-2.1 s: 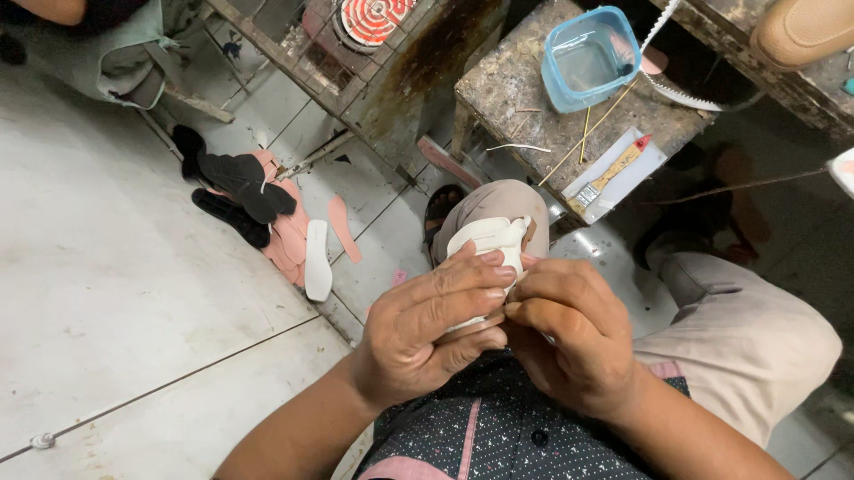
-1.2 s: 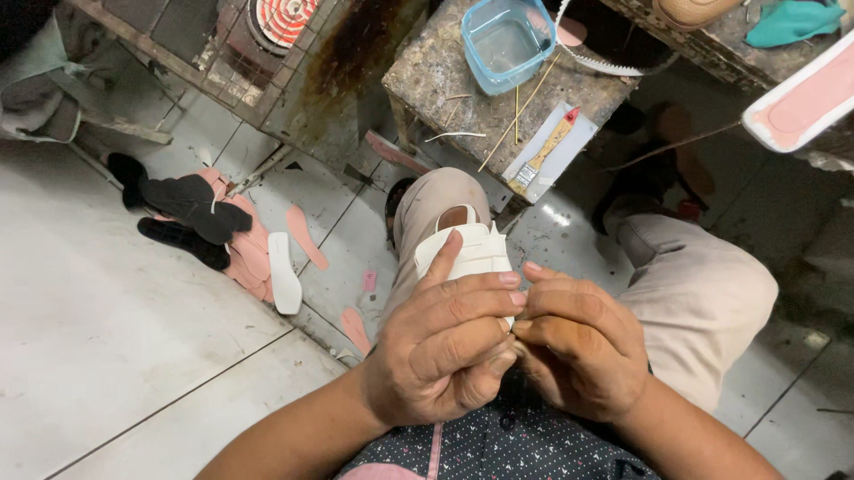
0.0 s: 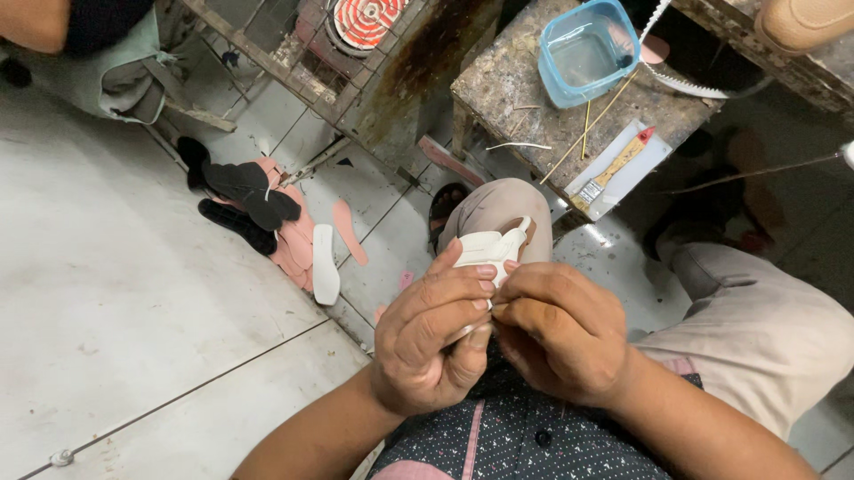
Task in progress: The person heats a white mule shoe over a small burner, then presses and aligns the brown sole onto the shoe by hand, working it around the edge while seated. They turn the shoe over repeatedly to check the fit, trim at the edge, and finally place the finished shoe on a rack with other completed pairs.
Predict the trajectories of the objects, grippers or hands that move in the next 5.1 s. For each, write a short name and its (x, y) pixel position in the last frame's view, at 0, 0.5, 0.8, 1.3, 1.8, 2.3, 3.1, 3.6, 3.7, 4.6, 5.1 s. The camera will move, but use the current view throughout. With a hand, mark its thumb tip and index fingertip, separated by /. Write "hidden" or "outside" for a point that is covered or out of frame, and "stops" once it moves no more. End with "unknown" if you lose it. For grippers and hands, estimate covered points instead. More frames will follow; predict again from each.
white mule shoe with brown sole: (486, 269) (465, 277) (468, 271) (454, 273) (453, 263) (502, 241) (474, 277) (479, 283) (485, 290) (518, 273) (514, 276)
left hand: (485, 322)/(478, 307) (465, 319)/(439, 303) (472, 324)/(441, 307) (441, 310)/(425, 292) (434, 304)/(414, 290) (482, 297)/(455, 250) (480, 246)/(475, 262) (493, 258)/(493, 274) (496, 263)/(495, 276) (519, 276)/(515, 274) (504, 246)/(494, 226)
right hand: (489, 318)/(504, 307) (478, 312)/(487, 285) (474, 307)/(491, 288) (468, 305)/(470, 274) (477, 294)/(493, 272) (505, 347)/(524, 216) (509, 283)/(493, 259) (502, 288)/(515, 257) (507, 284)/(525, 246) (533, 274)/(530, 269) (527, 287)/(524, 271)

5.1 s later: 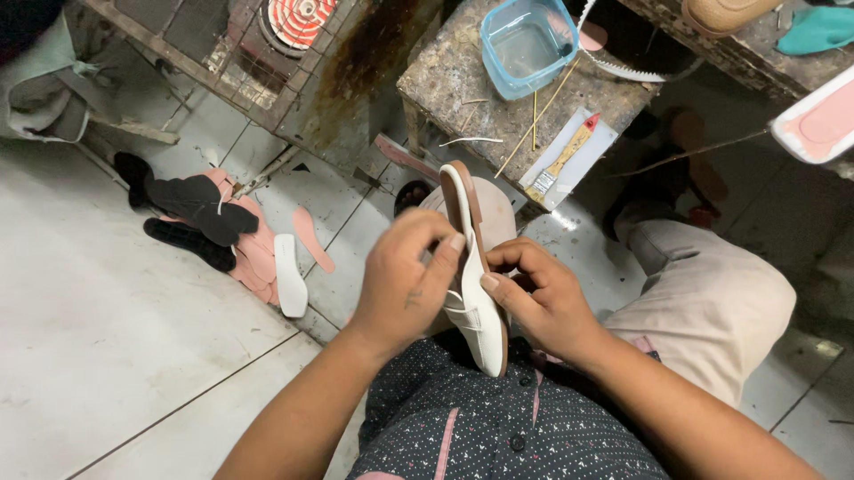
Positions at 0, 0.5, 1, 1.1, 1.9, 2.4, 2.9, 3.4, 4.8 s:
white mule shoe with brown sole: (474, 272) (515, 270) (536, 325) (535, 325) (527, 334) (556, 256) (562, 277) (589, 295) (591, 301)
left hand: (461, 244)/(449, 224) (494, 248)/(476, 180) (507, 309)/(502, 278) (508, 309)/(503, 276) (499, 314)/(492, 295) (482, 273)/(477, 260) (423, 212)/(431, 190) (609, 294)/(604, 283) (595, 293)/(583, 285)
right hand: (489, 281)/(485, 265) (516, 242)/(506, 240) (522, 303)/(515, 294) (521, 299)/(515, 293) (529, 323)/(512, 306) (596, 335)/(630, 297) (631, 309)/(635, 282) (617, 311)/(634, 287) (602, 307)/(606, 285)

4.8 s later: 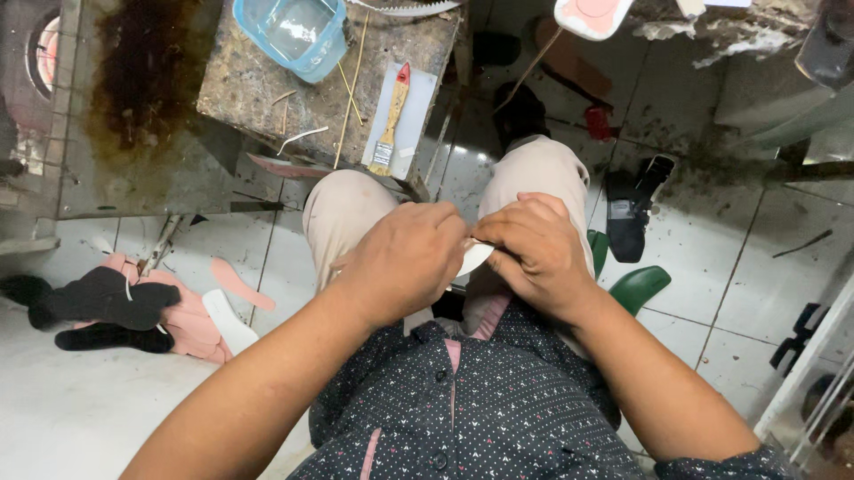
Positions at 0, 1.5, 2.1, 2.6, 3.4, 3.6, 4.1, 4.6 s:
white mule shoe with brown sole: (470, 256) (428, 268) (427, 280) (437, 270) (408, 271) (413, 288) (442, 296) (444, 327)
left hand: (468, 248)/(454, 244) (409, 266)/(416, 242) (406, 250)/(360, 165) (422, 244)/(389, 158) (414, 241)/(417, 188) (424, 258)/(433, 215) (434, 276)/(450, 223) (411, 326)/(453, 295)
right hand: (488, 256)/(480, 234) (445, 259)/(427, 235) (461, 289)/(452, 263) (473, 267)/(464, 258) (469, 278)/(466, 226) (467, 269)/(468, 214) (503, 264)/(495, 223) (536, 275)/(522, 231)

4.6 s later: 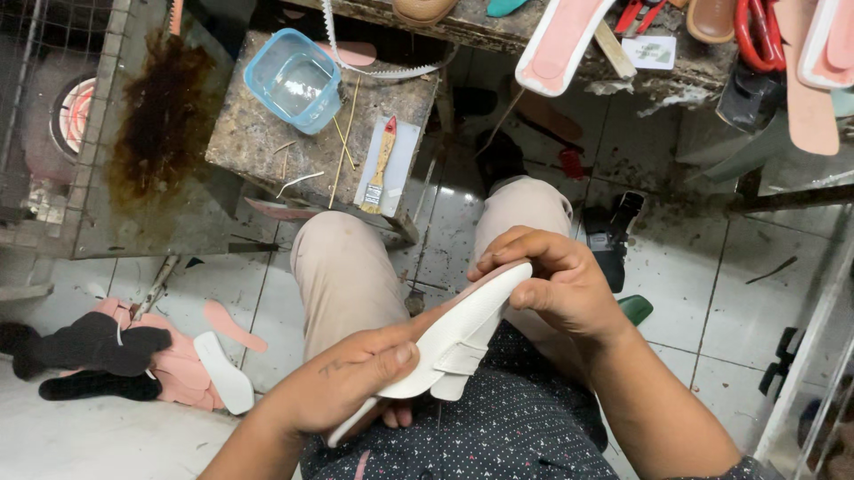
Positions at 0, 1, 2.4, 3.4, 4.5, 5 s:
white mule shoe with brown sole: (438, 349) (383, 282) (426, 303) (426, 297) (321, 242) (320, 237)
left hand: (408, 349)/(444, 322) (371, 268)/(351, 214) (393, 300)/(382, 273) (399, 294)/(385, 278) (372, 293)/(383, 272) (370, 298)/(374, 268)
right hand: (516, 298)/(502, 260) (458, 363)/(452, 305) (407, 279)/(404, 277) (427, 278)/(409, 275) (403, 333)/(396, 296) (412, 318)/(405, 296)

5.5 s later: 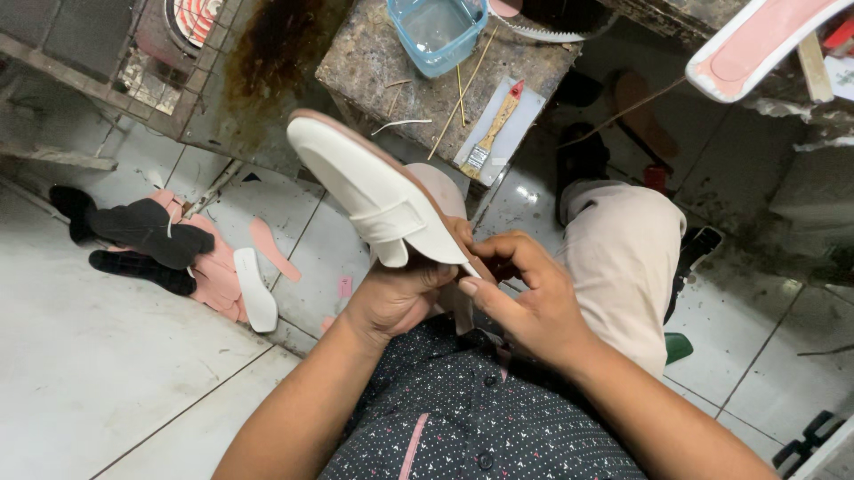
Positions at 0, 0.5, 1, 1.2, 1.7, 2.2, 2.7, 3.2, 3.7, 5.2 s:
white mule shoe with brown sole: (390, 211) (398, 218) (388, 219) (394, 222) (388, 184) (485, 301) (498, 330) (550, 282) (523, 278) (467, 219)
left hand: (451, 271)/(464, 241) (447, 269)/(452, 244) (418, 249)/(434, 230) (430, 258)/(442, 233) (467, 265)/(472, 234) (484, 293)/(481, 249) (505, 303)/(504, 281) (464, 324)/(491, 272) (438, 298)/(447, 253) (458, 286)/(467, 236)
right hand: (469, 288)/(478, 256) (462, 273)/(468, 258) (467, 295)/(483, 264) (480, 289)/(496, 280) (489, 285)/(492, 258) (521, 319)/(537, 256) (521, 314)/(527, 284) (720, 254)/(684, 218) (655, 274)/(642, 248) (488, 294)/(490, 281)

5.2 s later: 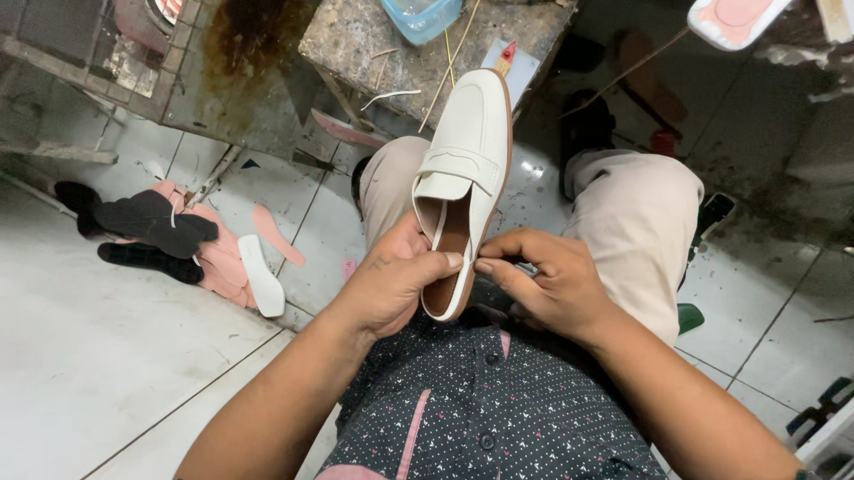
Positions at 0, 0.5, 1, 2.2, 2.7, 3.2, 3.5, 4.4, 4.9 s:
white mule shoe with brown sole: (462, 192) (450, 194) (444, 188) (418, 284) (415, 280) (415, 275) (410, 282) (458, 278) (499, 214)
left hand: (455, 261)/(464, 209) (446, 260)/(460, 222) (440, 250)/(455, 219) (426, 214)/(449, 180) (430, 217)/(452, 175) (433, 211)/(457, 173) (438, 218)/(472, 170) (468, 291)/(474, 247) (426, 245)/(449, 201)
right hand: (487, 268)/(488, 254) (471, 269)/(478, 257) (468, 265)/(476, 254) (461, 223)/(463, 205) (457, 230)/(462, 217) (457, 229)/(463, 211) (483, 228)/(489, 193) (495, 262)/(495, 212) (653, 185)/(629, 166)

